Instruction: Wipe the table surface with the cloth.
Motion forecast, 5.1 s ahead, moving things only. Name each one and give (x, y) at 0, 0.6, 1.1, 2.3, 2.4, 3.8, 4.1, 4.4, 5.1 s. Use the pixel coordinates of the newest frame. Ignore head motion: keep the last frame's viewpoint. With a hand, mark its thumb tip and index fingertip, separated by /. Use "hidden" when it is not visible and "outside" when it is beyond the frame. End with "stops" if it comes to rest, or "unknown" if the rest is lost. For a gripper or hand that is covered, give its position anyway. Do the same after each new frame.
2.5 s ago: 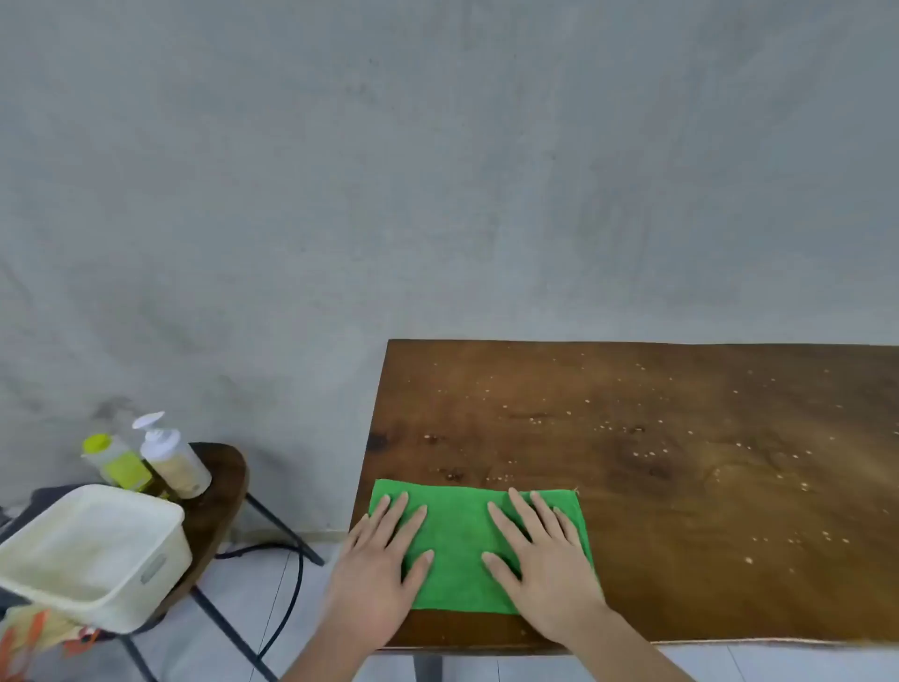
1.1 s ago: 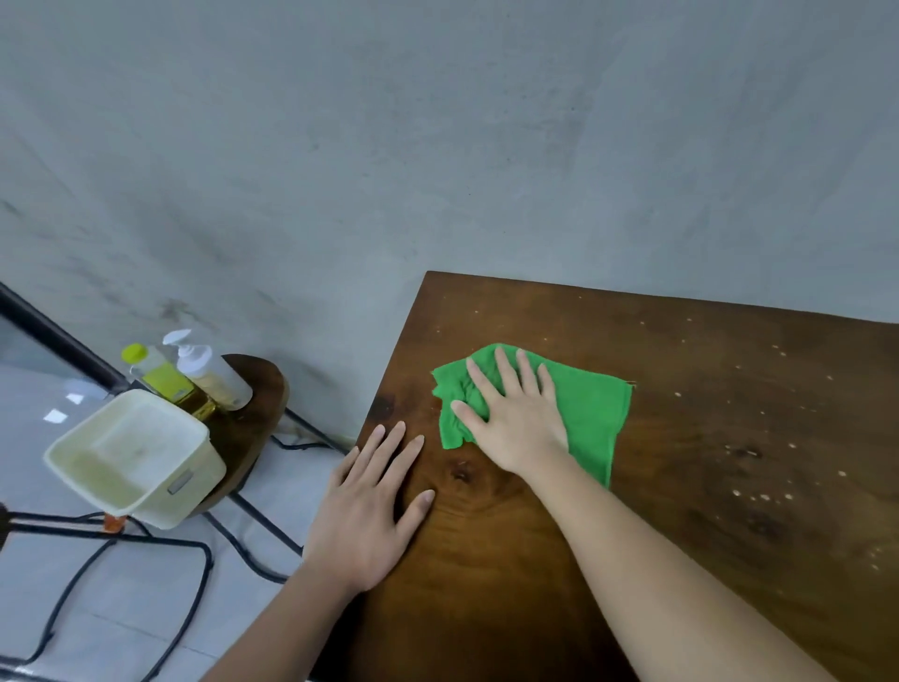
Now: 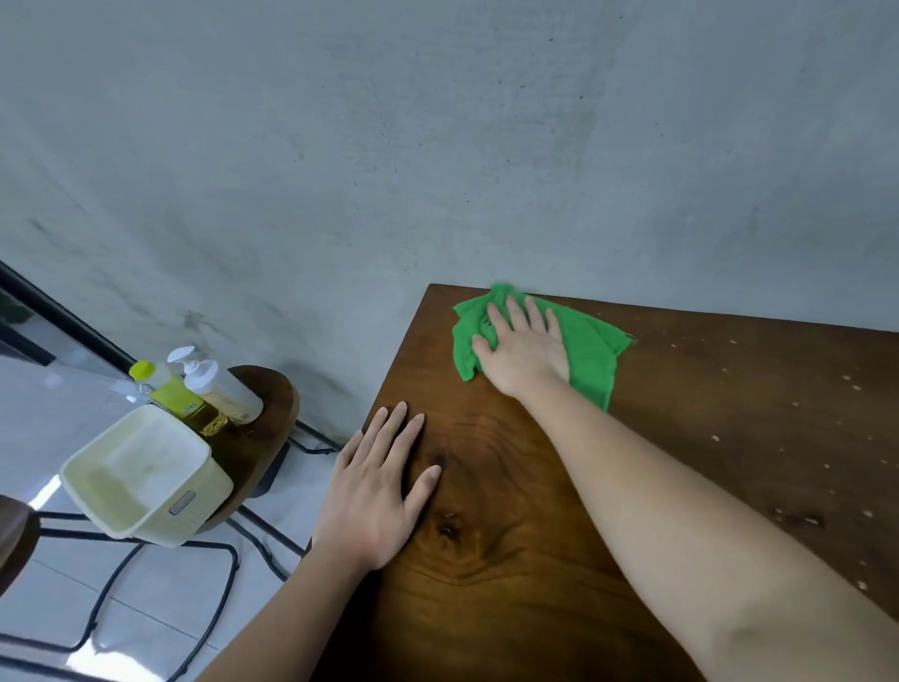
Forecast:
green cloth: (541, 346) (641, 353) (630, 456) outside outside (861, 580) outside outside (797, 437)
left hand: (435, 459)/(421, 406) (435, 462)/(420, 407) (433, 467)/(421, 410) (530, 551)/(545, 476) (560, 556)/(575, 483) (722, 567)/(706, 484) (741, 528)/(720, 450) (751, 511)/(728, 437) (746, 502)/(714, 435)
right hand: (477, 327)/(495, 298) (605, 343)/(608, 310) (556, 426)/(583, 385) (552, 665)/(597, 592) outside/(594, 618) (770, 511)/(794, 465) (872, 537)/(869, 476) outside (732, 405)/(734, 367)

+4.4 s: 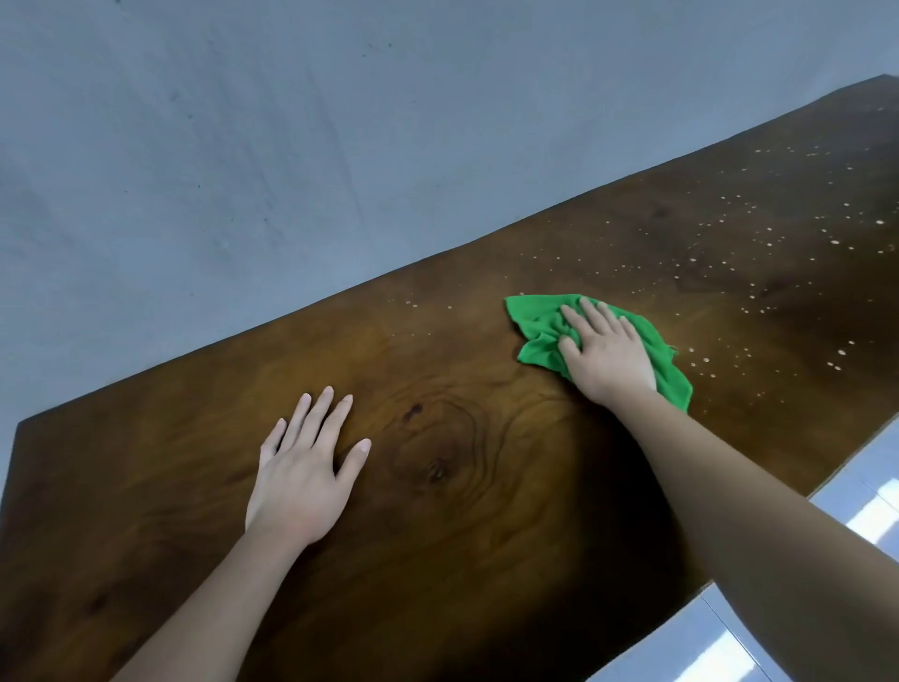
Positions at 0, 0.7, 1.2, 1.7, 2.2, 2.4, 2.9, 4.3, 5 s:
green cloth: (598, 346) (392, 359) (520, 275) (441, 300) (435, 325) (520, 322) (611, 386) (860, 318) (672, 328)
left hand: (363, 434)/(345, 389) (362, 429)/(341, 393) (362, 428)/(343, 386) (362, 428)/(343, 388) (363, 427)/(343, 387) (363, 428)/(344, 387) (368, 435)/(349, 388) (605, 356)/(580, 318) (604, 354)/(580, 316)
right hand: (562, 333)/(566, 304) (337, 364)/(335, 334) (489, 269)/(490, 248) (385, 301)/(389, 276) (407, 330)/(397, 305) (491, 319)/(484, 292) (561, 373)/(572, 340) (817, 296)/(815, 274) (623, 318)/(613, 291)

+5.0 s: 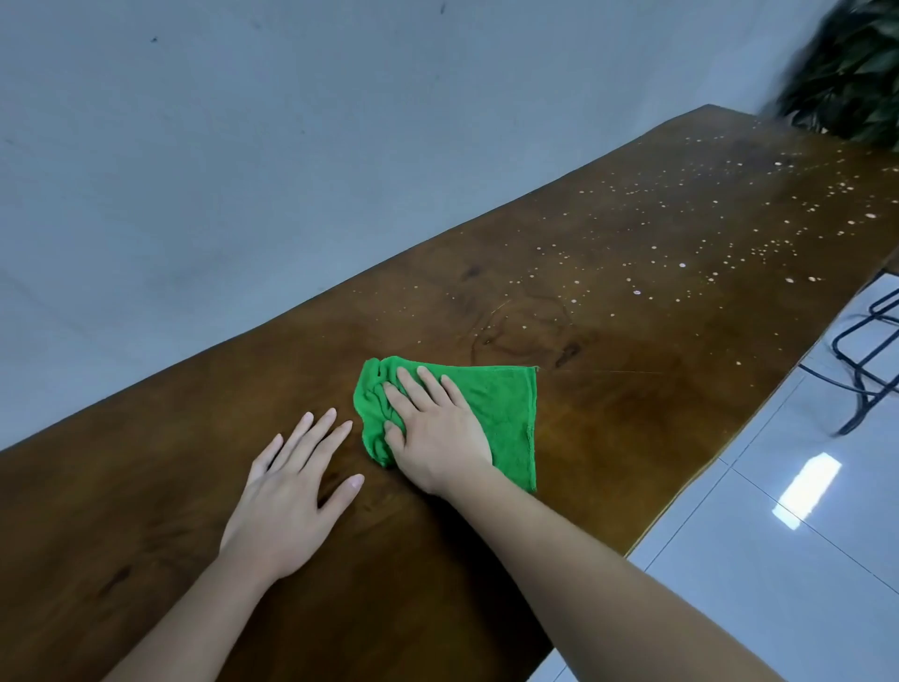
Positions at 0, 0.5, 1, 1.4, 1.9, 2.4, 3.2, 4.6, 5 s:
green cloth: (452, 418) (584, 344) (500, 340) (366, 354) (494, 274) (337, 334) (618, 364) (765, 288) (762, 282)
left hand: (357, 470)/(348, 416) (355, 465)/(344, 413) (355, 466)/(344, 412) (356, 462)/(347, 410) (355, 465)/(348, 411) (354, 461)/(345, 411) (353, 462)/(344, 410) (569, 341)/(547, 309) (568, 338)/(547, 309)
right hand: (388, 418)/(392, 379) (549, 333)/(551, 305) (442, 327)/(453, 300) (323, 365)/(313, 340) (462, 267)/(469, 249) (281, 351)/(279, 327) (582, 350)/(590, 325) (732, 279)/(725, 259) (714, 266)/(722, 250)

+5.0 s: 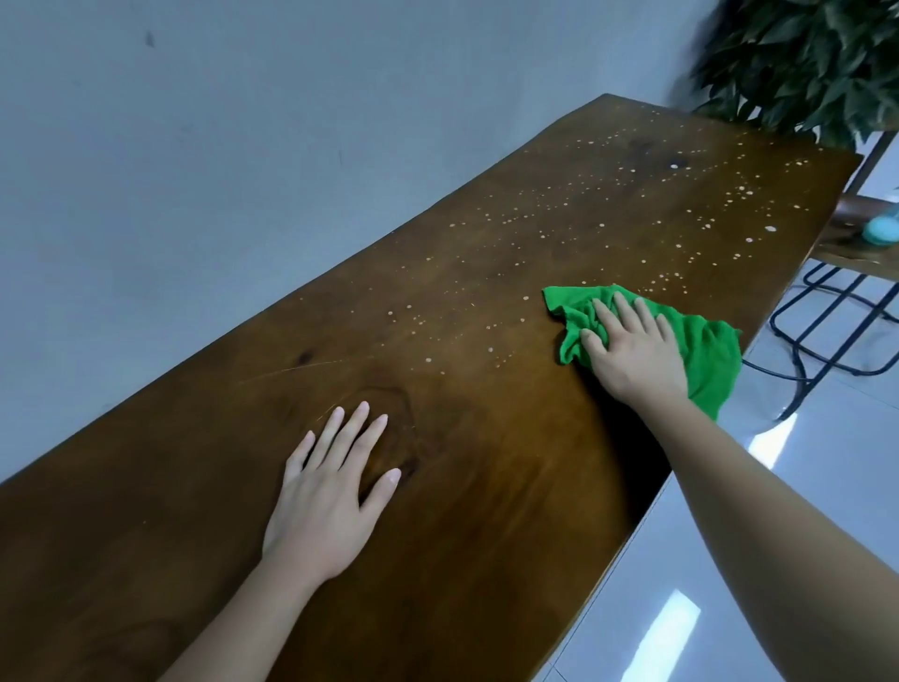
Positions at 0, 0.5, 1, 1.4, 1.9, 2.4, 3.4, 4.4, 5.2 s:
green cloth: (642, 342) (435, 368) (586, 299) (556, 301) (387, 329) (509, 251) (480, 284) (556, 430) (751, 233)
left hand: (393, 464)/(381, 411) (393, 463)/(379, 411) (379, 439)/(367, 390) (378, 437)/(367, 385) (356, 413)/(341, 371) (354, 409)/(338, 366) (355, 407)/(336, 366) (424, 407)/(408, 361) (548, 317)/(518, 286)
right hand: (585, 327)/(599, 298) (369, 362)/(377, 329) (550, 290)/(551, 266) (489, 285)/(507, 261) (348, 334)/(340, 311) (468, 241)/(482, 224) (450, 289)/(442, 265) (523, 438)/(512, 392) (721, 228)/(717, 209)

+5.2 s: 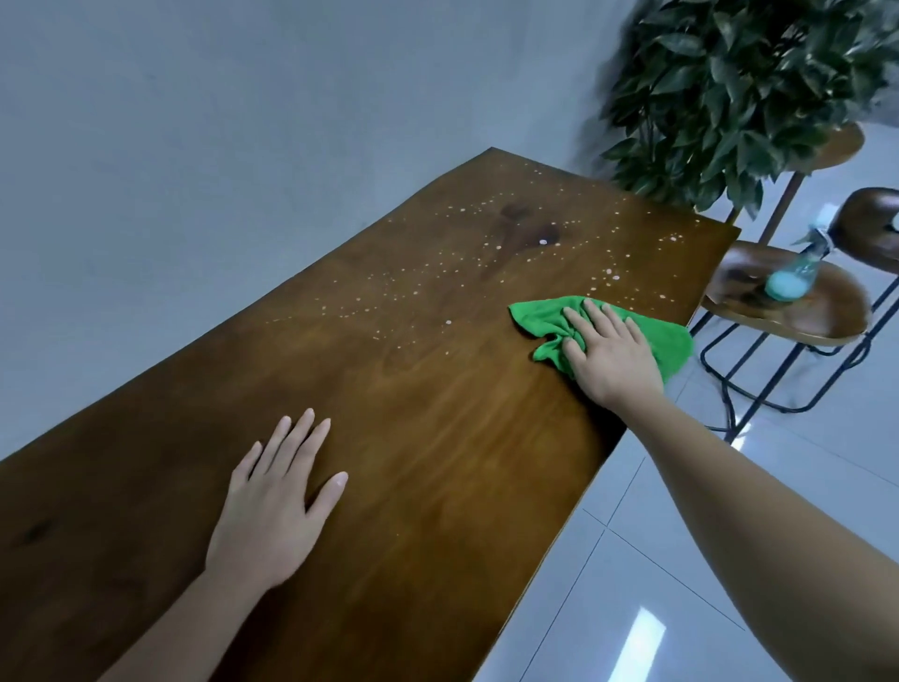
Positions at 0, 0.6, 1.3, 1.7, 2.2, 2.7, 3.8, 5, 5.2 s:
green cloth: (601, 337) (460, 376) (549, 297) (502, 310) (410, 306) (468, 262) (499, 252) (561, 354) (606, 310)
left hand: (340, 470)/(324, 417) (339, 465)/(325, 414) (334, 452)/(319, 403) (334, 445)/(320, 394) (339, 413)/(326, 368) (340, 404)/(326, 360) (337, 399)/(323, 357) (415, 364)/(404, 324) (458, 338)/(444, 302)
right hand: (566, 334)/(570, 305) (390, 370)/(405, 332) (516, 291)/(517, 266) (440, 302)/(448, 275) (378, 309)/(370, 286) (414, 261)/(419, 242) (465, 246)/(473, 229) (533, 352)/(527, 322) (581, 303)/(574, 279)

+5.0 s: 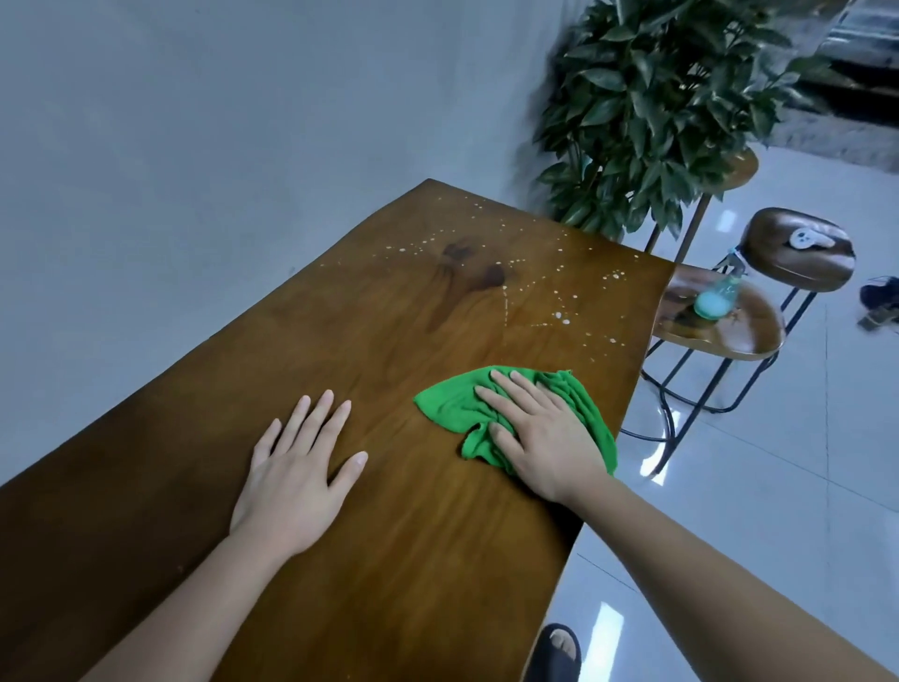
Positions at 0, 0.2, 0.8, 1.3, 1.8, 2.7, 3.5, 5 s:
green cloth: (520, 418) (561, 361) (617, 253) (590, 277) (513, 275) (468, 282) (489, 212) (504, 226)
left hand: (359, 448)/(344, 394) (407, 410)/(388, 364) (478, 348)/(449, 317) (475, 349)/(450, 314) (474, 349)/(450, 316) (469, 346)/(443, 316) (439, 324)/(414, 296) (438, 319)/(411, 292)
right hand: (491, 420)/(481, 382) (535, 356)/(526, 328) (593, 245)/(587, 231) (544, 275)/(532, 256) (488, 276)/(470, 257) (434, 297)/(410, 280) (457, 210)/(451, 197) (474, 226)/(467, 212)

